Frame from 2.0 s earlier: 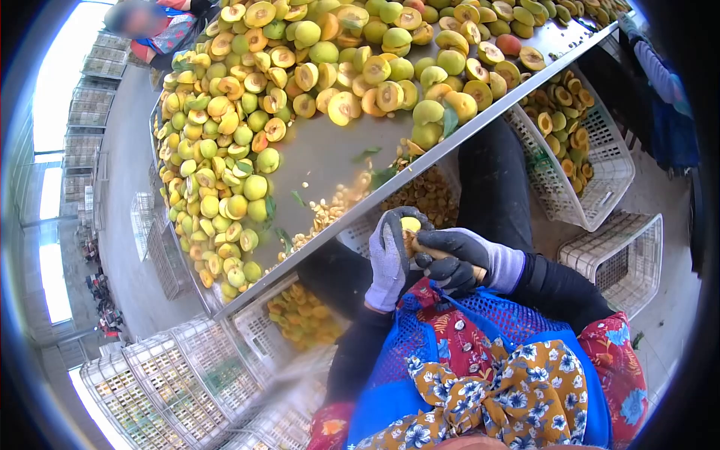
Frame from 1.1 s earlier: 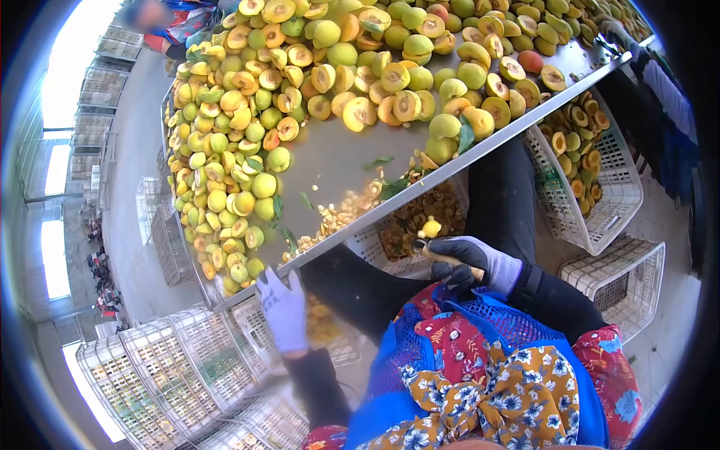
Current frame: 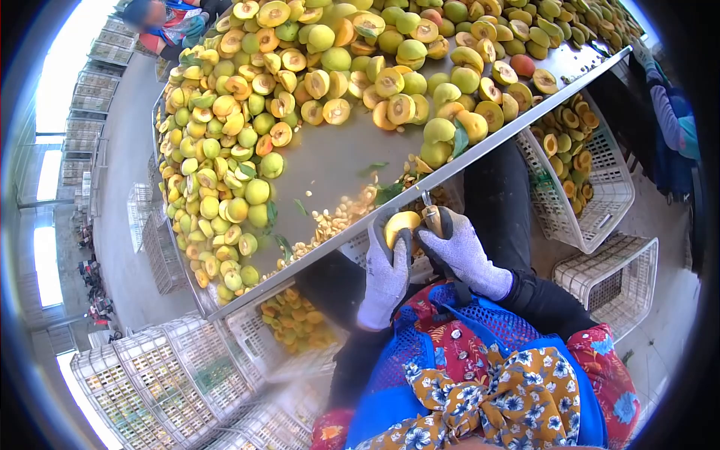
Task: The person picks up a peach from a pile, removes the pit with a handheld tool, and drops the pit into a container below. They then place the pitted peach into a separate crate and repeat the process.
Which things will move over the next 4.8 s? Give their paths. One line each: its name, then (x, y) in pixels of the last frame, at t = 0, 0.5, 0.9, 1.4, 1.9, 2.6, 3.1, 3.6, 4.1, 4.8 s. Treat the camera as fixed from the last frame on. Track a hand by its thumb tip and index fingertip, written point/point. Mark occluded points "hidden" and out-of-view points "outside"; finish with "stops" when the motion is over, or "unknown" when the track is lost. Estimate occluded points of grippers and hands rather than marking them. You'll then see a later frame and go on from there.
wooden-handled pitting tool: (434, 223) (428, 252) (423, 262) (427, 263) (439, 274) (439, 263) (459, 260) (423, 241) (423, 276) (424, 286)
peach half: (402, 227) (394, 247) (397, 247) (403, 247) (413, 249) hidden hidden hidden hidden hidden
peach half: (401, 109) (401, 109) (401, 109) (401, 109) (401, 109) (401, 109) (381, 136) (396, 235) (395, 247) (361, 274)
left hand: (405, 231)/(390, 211) (371, 240)/(386, 225) (384, 247)/(385, 232) (387, 246)/(390, 234) (395, 247)/(402, 230) (273, 283)/(253, 282) (380, 133)/(377, 124) (372, 217)/(397, 214) (376, 238)/(396, 228) (377, 268)/(357, 249)
right hand: (420, 232)/(425, 224) (422, 264)/(434, 254) (415, 268)/(417, 264) (418, 274)/(426, 266) (431, 253)/(436, 283) (429, 248)/(423, 263) (451, 245)/(441, 264) (418, 256)/(431, 243) (413, 249)/(410, 283) (416, 266)/(414, 292)

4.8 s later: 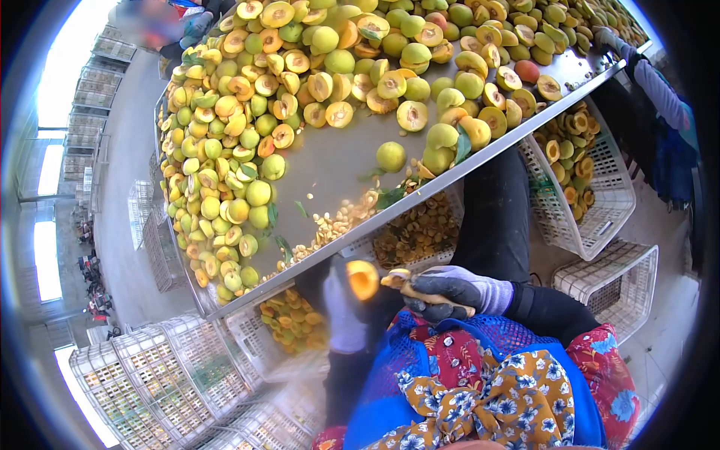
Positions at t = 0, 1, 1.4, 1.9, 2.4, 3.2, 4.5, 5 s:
wooden-handled pitting tool: (423, 294) (433, 235) (427, 255) (426, 280) (439, 282) (432, 283) (450, 260) (443, 231)
peach half: (390, 156) (401, 223) (404, 249) (407, 252) (418, 259) (405, 262) hidden hidden
peach half: (441, 137) (441, 137) (441, 137) (441, 137) (441, 137) (441, 137) (446, 134) (411, 224)
left hand: (377, 274)/(358, 255) (371, 196)/(409, 200) (389, 228)/(405, 229) (391, 243)/(403, 237) (416, 253)/(418, 249) (390, 244)/(407, 249) (453, 142)/(434, 117) (381, 201)/(413, 203)
right hand: (416, 274)/(414, 299) (428, 253)/(435, 241) (421, 271)/(429, 258) (415, 276)/(421, 291) (426, 265)/(434, 287) (418, 271)/(422, 296) (448, 272)/(449, 267) (438, 247)/(448, 236)

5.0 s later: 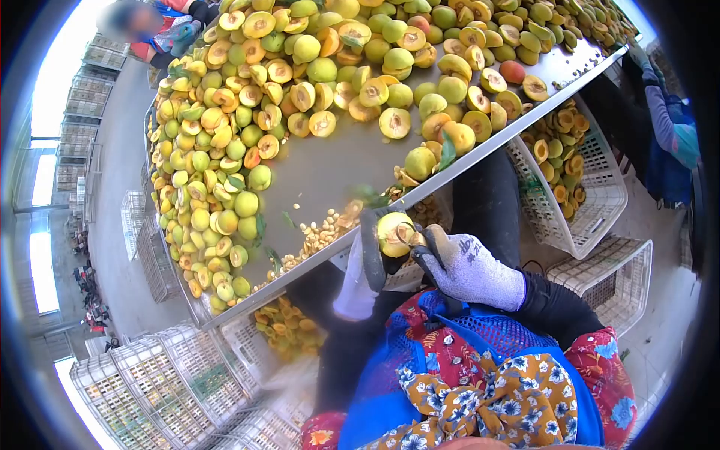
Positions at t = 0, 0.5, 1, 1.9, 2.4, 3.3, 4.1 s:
wooden-handled pitting tool: (425, 240) (408, 269) (408, 279) (419, 265) (415, 274) (420, 275) (426, 288)
peach half: (395, 233) (388, 251) (394, 256) (390, 263) (391, 266) (401, 264) (399, 262)
left hand: (363, 212)/(396, 212) (370, 243)/(378, 234) (379, 247)/(379, 240) (372, 257)/(387, 248) (364, 253)/(386, 238) (380, 246)/(402, 242) (381, 251)/(404, 247)
right hand: (421, 256)/(430, 245) (401, 274)/(411, 283) (402, 283)/(412, 297) (413, 278)/(424, 265) (407, 287)/(418, 275) (411, 288)/(425, 274) (415, 269)/(420, 296)

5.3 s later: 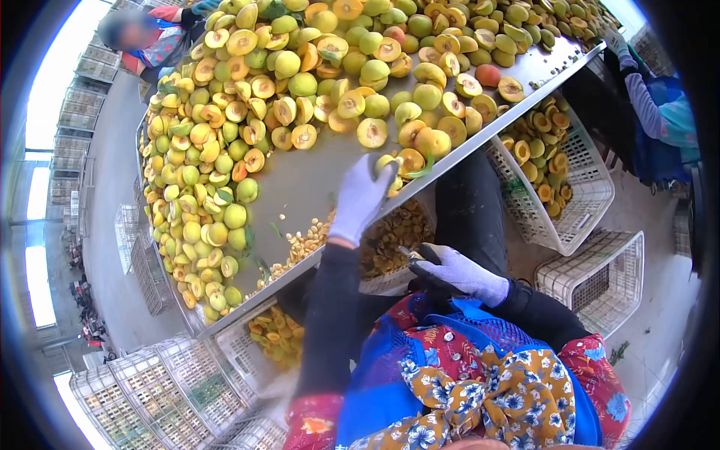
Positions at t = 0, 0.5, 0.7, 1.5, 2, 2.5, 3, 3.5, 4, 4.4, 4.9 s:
wooden-handled pitting tool: (419, 259) (406, 239) (403, 247) (411, 265) (415, 267) (420, 256) (426, 251) (429, 248) (454, 255) (449, 259) (430, 254)
peach half: (388, 168) (380, 239) (389, 240) (388, 264) (394, 255) (392, 249) (404, 243) (407, 232) (425, 231) (427, 231) (331, 274)
left hand: (393, 169)/(382, 159) (352, 220)/(384, 217) (380, 241)/(383, 226) (388, 257)/(387, 247) (372, 247)/(385, 240) (380, 234)/(389, 228) (391, 234)/(396, 221) (394, 222)/(401, 208) (405, 217)/(427, 216) (411, 215)/(430, 219) (321, 266)/(309, 264)
right hand: (413, 263)/(419, 267) (394, 262)/(409, 236) (393, 268)/(404, 243) (409, 281)/(419, 265) (412, 277)/(416, 273) (419, 267)/(424, 257) (422, 265)/(430, 255) (420, 246)/(423, 267) (439, 234)/(444, 263) (435, 239)/(441, 264) (419, 261)/(420, 277)

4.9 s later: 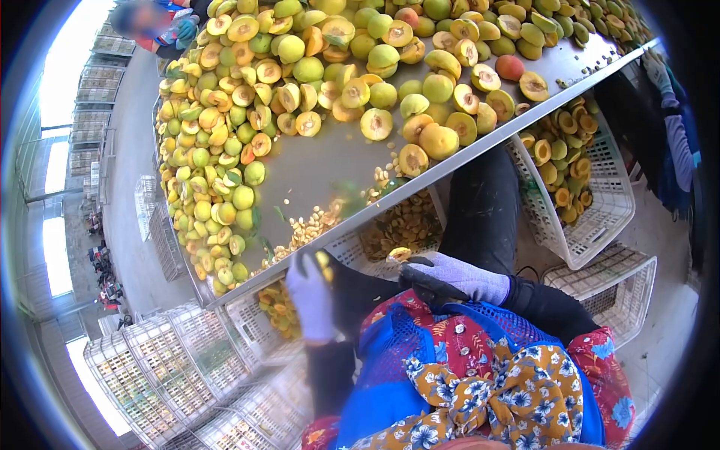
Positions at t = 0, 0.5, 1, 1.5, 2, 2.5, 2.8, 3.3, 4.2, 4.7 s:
wooden-handled pitting tool: (416, 262) (434, 285) (420, 232) (419, 250) (426, 266) (394, 256) (385, 170) (347, 187) (405, 246) (423, 247)
peach half: (413, 160) (416, 159) (394, 219) (401, 225) (398, 231) hidden hidden hidden hidden hidden
bunch of pit scraps and leaves: (323, 220) (323, 220) (323, 220) (323, 220) (323, 220) (323, 220) (334, 213) (349, 206) (369, 210) hidden
left hand: (314, 259)/(304, 255) (411, 167)/(394, 140) (368, 201)/(392, 201) (383, 221)/(392, 209) (368, 222)/(391, 217) (264, 275)/(249, 269) (300, 218)/(291, 207) (331, 202)/(333, 189) (360, 183)/(357, 167) (363, 149)/(344, 137)
right hand: (403, 269)/(405, 283) (416, 279)/(418, 289) (420, 250)/(431, 235) (410, 257)/(413, 270) (409, 250)/(413, 278) (406, 272)/(394, 247) (389, 185)/(381, 163) (348, 202)/(349, 189) (410, 261)/(403, 236) (425, 265)/(419, 240)

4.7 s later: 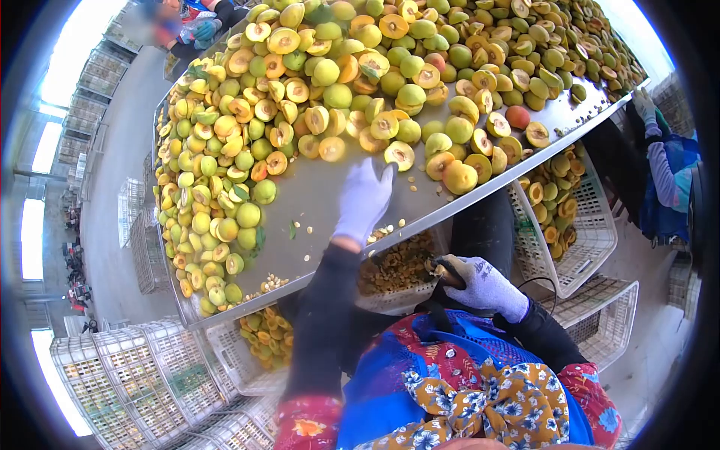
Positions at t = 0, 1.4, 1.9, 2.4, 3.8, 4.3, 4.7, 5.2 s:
wooden-handled pitting tool: (446, 272) (408, 287) (412, 304) (428, 308) (408, 304) (424, 303) (434, 270) (417, 275)
peach half: (398, 156) (389, 278) (392, 285) (406, 283) (331, 317) hidden hidden hidden
peach half: (384, 126) (384, 126) (384, 126) (384, 126) (384, 126) (384, 126) (382, 183) (400, 266)
left hand: (393, 178)/(373, 165) (369, 272)/(377, 258) (381, 286)/(384, 268) (393, 278)/(404, 269) (325, 312)/(318, 299) (349, 146)/(338, 137) (386, 183)/(377, 170) (387, 264)/(383, 248)
right hand: (448, 289)/(442, 266) (398, 306)/(409, 293) (406, 305)/(407, 312) (420, 288)/(420, 315) (404, 315)/(407, 313) (420, 308)/(416, 312) (433, 281)/(437, 277) (412, 291)/(424, 283)

